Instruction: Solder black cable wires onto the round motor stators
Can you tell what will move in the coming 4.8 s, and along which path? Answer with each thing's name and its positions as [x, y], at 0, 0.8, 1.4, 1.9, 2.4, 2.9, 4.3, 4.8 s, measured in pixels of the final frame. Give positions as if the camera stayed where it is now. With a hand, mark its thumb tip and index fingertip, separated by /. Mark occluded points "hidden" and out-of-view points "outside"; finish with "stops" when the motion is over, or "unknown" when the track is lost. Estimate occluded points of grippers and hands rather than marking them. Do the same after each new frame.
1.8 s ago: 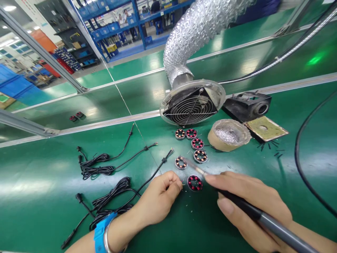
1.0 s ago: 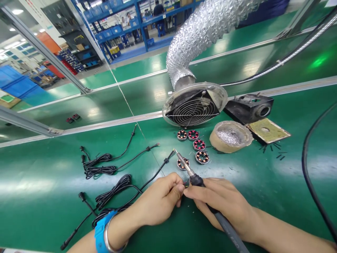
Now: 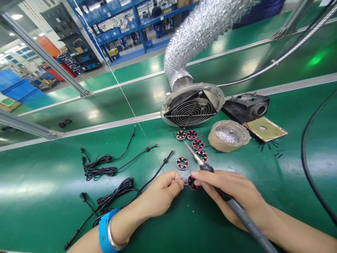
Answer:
soldering iron: [226, 195] [245, 212] [253, 216] [241, 179] [213, 192] [206, 192] [200, 197] [211, 181]
red-wound motor stator: [194, 183] [194, 182] [194, 182] [194, 182] [196, 185] [191, 183] hidden [209, 233]
bundled black cable: [107, 213] [106, 214] [106, 214] [105, 215] [105, 212] [108, 211] [116, 214] [107, 207]
left hand: [189, 177]/[178, 189] [189, 178]/[176, 189] [189, 178]/[176, 190] [188, 177]/[180, 189] [181, 186]/[179, 192] [181, 181]/[182, 188] [178, 214]/[189, 195] [174, 165]/[181, 160]
right hand: [205, 183]/[192, 177] [227, 204]/[212, 202] [233, 203]/[217, 197] [221, 167]/[214, 167] [197, 182]/[192, 186] [193, 184]/[185, 181] [192, 185]/[181, 188] [198, 174]/[190, 166]

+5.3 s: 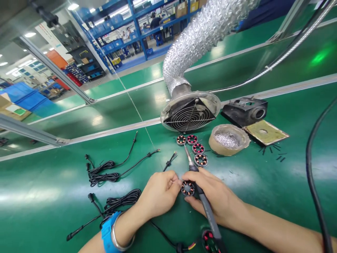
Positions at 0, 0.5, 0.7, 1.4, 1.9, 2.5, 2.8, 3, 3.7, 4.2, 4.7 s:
soldering iron: [202, 195] [204, 195] [204, 196] [205, 197] [211, 194] [220, 204] [218, 197] [214, 196] [218, 197] [216, 188] [212, 191]
copper-wound motor stator: [188, 188] [190, 188] [190, 189] [192, 189] [199, 186] hidden hidden hidden [200, 187] [195, 188] [195, 188]
bundled black cable: [123, 200] [123, 200] [123, 200] [123, 200] [120, 199] [137, 195] [134, 197] [132, 198] [124, 201] stops
left hand: [183, 181]/[175, 190] [187, 179]/[177, 188] [187, 177]/[176, 186] [189, 197]/[181, 201] [172, 164]/[170, 167] [191, 186]/[191, 201] unknown
right hand: [193, 190]/[183, 182] [195, 191]/[184, 184] [196, 191]/[185, 185] [196, 189]/[188, 183] [201, 188]/[192, 176] [201, 195]/[199, 198] [200, 195]/[198, 190] [198, 200]/[193, 185] [199, 186]/[190, 184] [199, 178]/[191, 179] [194, 179]/[185, 177]

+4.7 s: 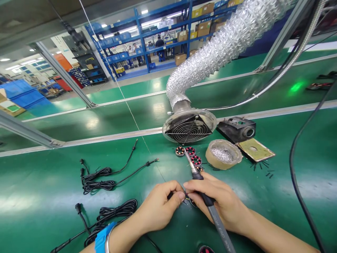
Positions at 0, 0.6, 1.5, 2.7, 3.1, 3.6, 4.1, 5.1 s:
soldering iron: [209, 202] [237, 196] [236, 206] [240, 214] [231, 203] [211, 205] [212, 204] [238, 212]
left hand: [185, 193]/[180, 203] [184, 186]/[180, 193] [184, 186]/[181, 195] [184, 187]/[181, 196] [185, 185]/[181, 196] [182, 190]/[182, 198] [186, 190]/[180, 200] [183, 193]/[179, 203]
right hand: [192, 191]/[184, 187] [214, 188]/[203, 173] [220, 199]/[209, 200] [223, 207]/[210, 202] [210, 191]/[200, 182] [194, 190]/[185, 189] [197, 189]/[187, 186] [222, 209]/[211, 207]

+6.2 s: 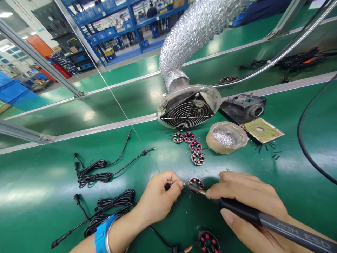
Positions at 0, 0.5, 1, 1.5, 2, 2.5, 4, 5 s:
soldering iron: [246, 212] [251, 213] [221, 199] [213, 209] [214, 199] [211, 193] [257, 216] [211, 193]
copper-wound motor stator: [196, 186] [196, 186] [193, 187] [189, 187] [191, 185] [190, 179] [192, 181] hidden
right hand: [226, 204]/[213, 203] [227, 205]/[215, 201] [200, 183]/[189, 182] [197, 191]/[184, 192] [195, 191]/[187, 189] [192, 180]/[184, 178] [232, 199]/[219, 191] [194, 179]/[189, 184]

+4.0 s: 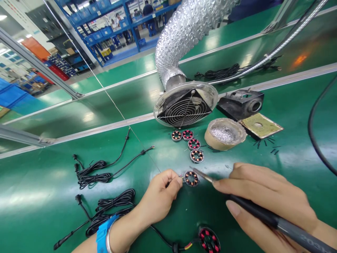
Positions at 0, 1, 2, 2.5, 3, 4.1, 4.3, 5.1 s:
soldering iron: [255, 211] [210, 190] [208, 201] hidden hidden [130, 90] [164, 141] [200, 195]
copper-wound motor stator: [192, 179] hidden [192, 189] hidden hidden [105, 101] stops
bundled black cable: [99, 221] [99, 221] [99, 221] [108, 223] [60, 198] [75, 112] stops
bundled black cable: [116, 200] [116, 202] [97, 219] [110, 211] [65, 190] [78, 109] stops
red-wound motor stator: [148, 102] [148, 102] [148, 102] [148, 102] [148, 102] [131, 112] [151, 135] [193, 177]
copper-wound motor stator: [142, 102] [142, 102] [142, 102] [142, 102] [142, 102] [123, 111] [141, 137] [174, 170]
left hand: [186, 175]/[176, 189] [181, 182]/[178, 187] [132, 185]/[144, 175] [106, 223]/[111, 213] [63, 200]/[69, 194] [123, 109]/[118, 112] [140, 138]/[131, 134] [169, 187]/[174, 192]
right hand: [231, 194]/[217, 188] [193, 176]/[188, 182] [193, 189]/[184, 184] unknown

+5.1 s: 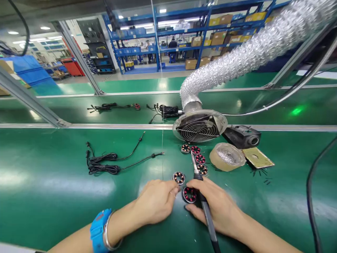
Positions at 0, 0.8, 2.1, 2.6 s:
soldering iron: [204, 202] [196, 209] [191, 209] [193, 209]
red-wound motor stator: [190, 194] [170, 202] [163, 200] [163, 199]
left hand: [175, 190]/[177, 198] [182, 191]/[170, 196] [196, 208]/[174, 215] [196, 195]/[175, 196]
right hand: [194, 198]/[188, 186] [191, 202]/[183, 192] [189, 204]/[183, 193] [192, 206]/[183, 195]

